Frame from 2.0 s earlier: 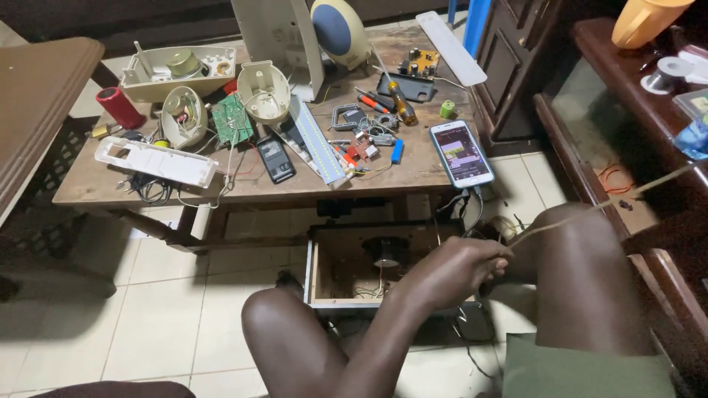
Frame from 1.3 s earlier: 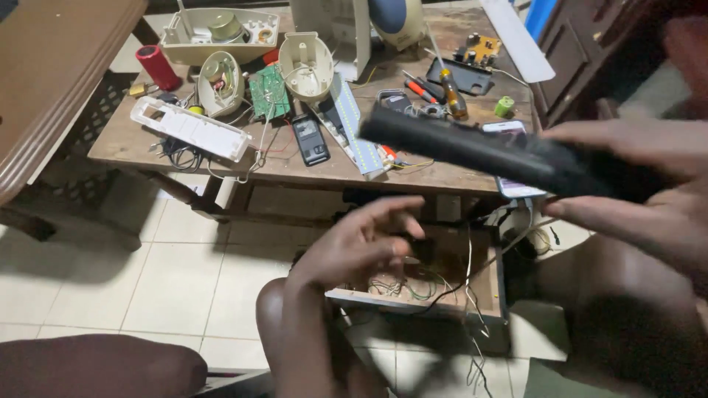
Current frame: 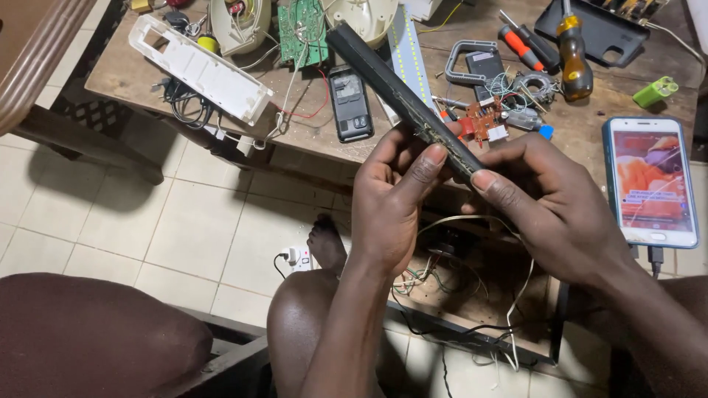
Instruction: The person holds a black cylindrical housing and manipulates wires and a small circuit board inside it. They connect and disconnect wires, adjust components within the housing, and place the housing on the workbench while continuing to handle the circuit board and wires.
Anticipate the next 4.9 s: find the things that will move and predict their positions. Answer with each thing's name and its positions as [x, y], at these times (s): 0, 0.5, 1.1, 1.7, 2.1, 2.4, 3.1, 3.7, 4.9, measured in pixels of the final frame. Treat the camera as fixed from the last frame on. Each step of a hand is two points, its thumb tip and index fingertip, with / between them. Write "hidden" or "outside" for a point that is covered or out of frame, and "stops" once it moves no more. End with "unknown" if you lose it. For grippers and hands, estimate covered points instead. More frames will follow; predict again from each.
long black battery housing with white taped end: [426, 125] [423, 126] [432, 144] [436, 141] [436, 135] [441, 143] [423, 136] [387, 133] [416, 127]
left hand: [440, 151]/[435, 124] [440, 154]/[429, 128] [449, 163]/[441, 131] [455, 161]/[444, 128] [457, 163]/[442, 120] [462, 170]/[447, 129] [458, 168]/[429, 117] [390, 146]/[386, 114] [443, 162]/[427, 127]
right hand: [480, 182]/[478, 168] [476, 181]/[475, 160] [468, 183]/[469, 144] [471, 181]/[474, 139] [471, 174]/[481, 139] [476, 175]/[478, 141] [474, 169]/[475, 134] [442, 188]/[445, 172] [456, 196]/[445, 161]

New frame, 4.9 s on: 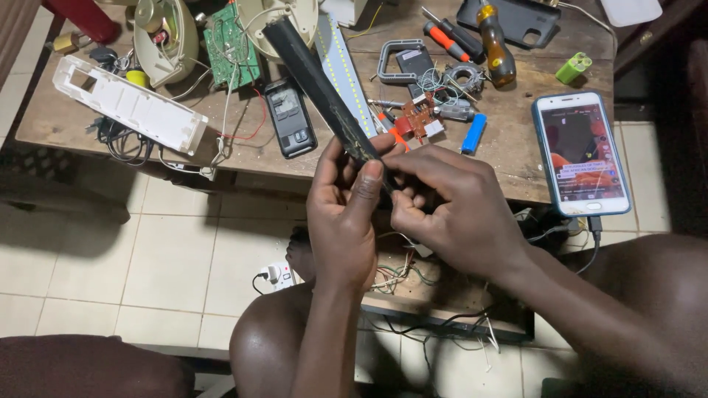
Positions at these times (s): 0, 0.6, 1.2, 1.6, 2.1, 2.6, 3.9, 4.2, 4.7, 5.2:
long black battery housing with white taped end: [348, 135] [368, 131] [375, 122] [376, 123] [381, 126] [388, 144] [336, 175] [326, 177] [332, 183] [338, 183]
left hand: [378, 166]/[362, 132] [390, 169]/[366, 130] [399, 172]/[370, 126] [399, 173]/[372, 126] [400, 165]/[379, 127] [401, 170]/[372, 126] [317, 164]/[346, 151] [304, 168]/[335, 150] [312, 168]/[336, 161] [317, 171]/[339, 161]
right hand: [399, 196]/[382, 164] [403, 193]/[393, 150] [405, 182]/[399, 155] [403, 183]/[398, 162] [408, 181]/[398, 144] [412, 156]/[403, 139] [503, 85]/[501, 81] [477, 121]/[475, 110] [455, 105]/[454, 97] [391, 122]/[389, 111]

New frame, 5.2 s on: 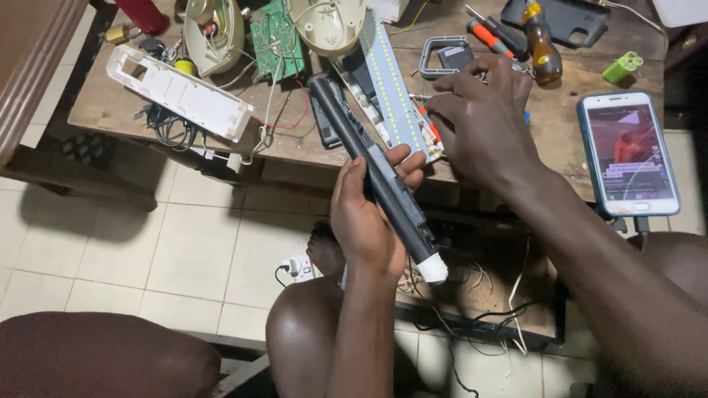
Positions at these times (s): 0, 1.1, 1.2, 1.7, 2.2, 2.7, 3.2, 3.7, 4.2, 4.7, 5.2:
long black battery housing with white taped end: [376, 175] [421, 167] [421, 166] [422, 166] [420, 166] [416, 170] [404, 175] [402, 169] [396, 155] stops
small circuit board with thin wires: hidden [470, 148] [471, 147] [464, 145] [462, 160] [461, 167] [454, 174] [456, 146] [432, 162] stops
left hand: [358, 161]/[377, 153] [402, 154]/[427, 147] [408, 152]/[429, 146] [425, 154]/[431, 143] [454, 160]/[430, 143] [448, 160]/[422, 146] [428, 159]/[406, 149] [378, 161]/[390, 156] [390, 160]/[392, 140] [430, 166]/[405, 145] [429, 167]/[394, 138]
right hand: [429, 117]/[427, 106] [482, 148]/[490, 124] [482, 152]/[491, 124] [468, 154]/[483, 130] [457, 169]/[488, 159] [452, 185]/[468, 166] [450, 190]/[448, 167] [459, 159]/[456, 137] [440, 177]/[440, 156] [442, 177]/[442, 156] [447, 173]/[442, 157]

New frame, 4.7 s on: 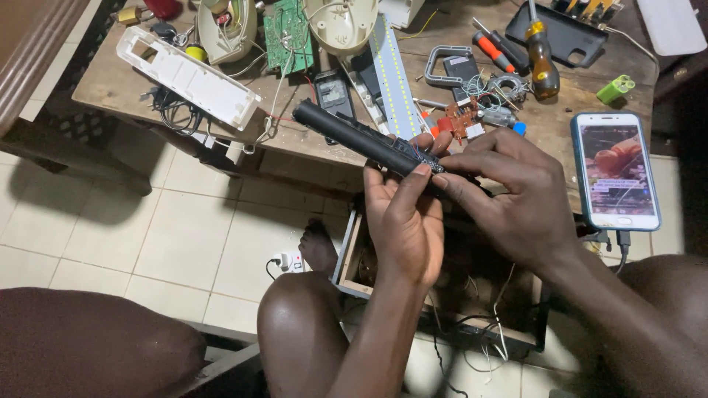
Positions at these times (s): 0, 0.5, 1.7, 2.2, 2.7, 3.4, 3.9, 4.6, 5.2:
long black battery housing with white taped end: [396, 158] [397, 159] [398, 156] [403, 149] [405, 147] [394, 154] [380, 159] stops
small circuit board with thin wires: [431, 165] [430, 164] [434, 161] [436, 156] [438, 154] [466, 142] [446, 164] [448, 167] [447, 170]
left hand: [430, 166]/[407, 145] [429, 168]/[397, 138] [435, 167]/[399, 129] [443, 165]/[409, 124] [439, 163]/[421, 135] [421, 153]/[409, 140] [427, 154]/[385, 125] [415, 153]/[381, 133] [428, 153]/[389, 132]
right hand: [441, 178]/[443, 158] [446, 175]/[442, 159] [450, 172]/[448, 158] [455, 164]/[455, 156] [453, 165]/[450, 152] [474, 153]/[474, 141] [460, 169]/[454, 162] stops

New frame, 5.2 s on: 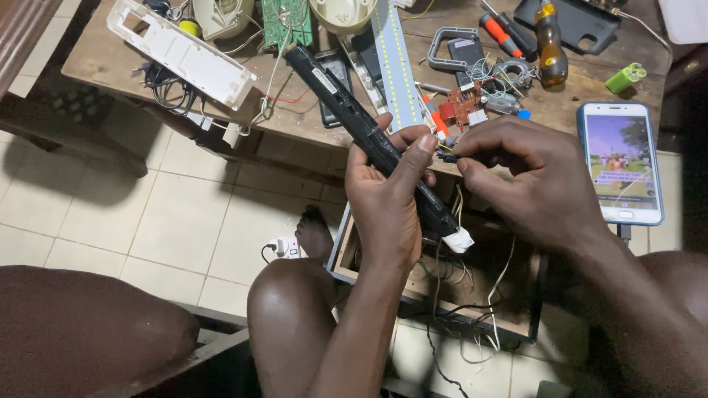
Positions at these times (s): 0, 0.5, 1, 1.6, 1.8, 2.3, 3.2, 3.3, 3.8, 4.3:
long black battery housing with white taped end: [379, 147] [376, 150] [376, 152] [395, 152] [395, 152] [395, 146] [423, 137] [422, 137] [420, 146] [410, 145]
small circuit board with thin wires: [448, 157] [447, 161] [450, 145] [449, 143] [450, 143] [448, 144] [477, 156] [478, 156] [474, 157] [469, 154]
left hand: [429, 139]/[390, 116] [418, 141]/[387, 123] [415, 140]/[387, 125] [441, 148]/[406, 128] [442, 148]/[407, 127] [439, 147]/[415, 129] [471, 157]/[450, 139] [471, 159]/[449, 133] [468, 161]/[450, 128] [464, 156]/[441, 133]
right hand: [465, 159]/[458, 153] [463, 164]/[457, 155] [465, 153]/[463, 146] [460, 150]/[464, 146] [457, 151]/[465, 146] [462, 154]/[465, 146] [487, 140]/[493, 137] [489, 138]/[495, 135] [488, 139]/[495, 139] [478, 155]/[484, 149]

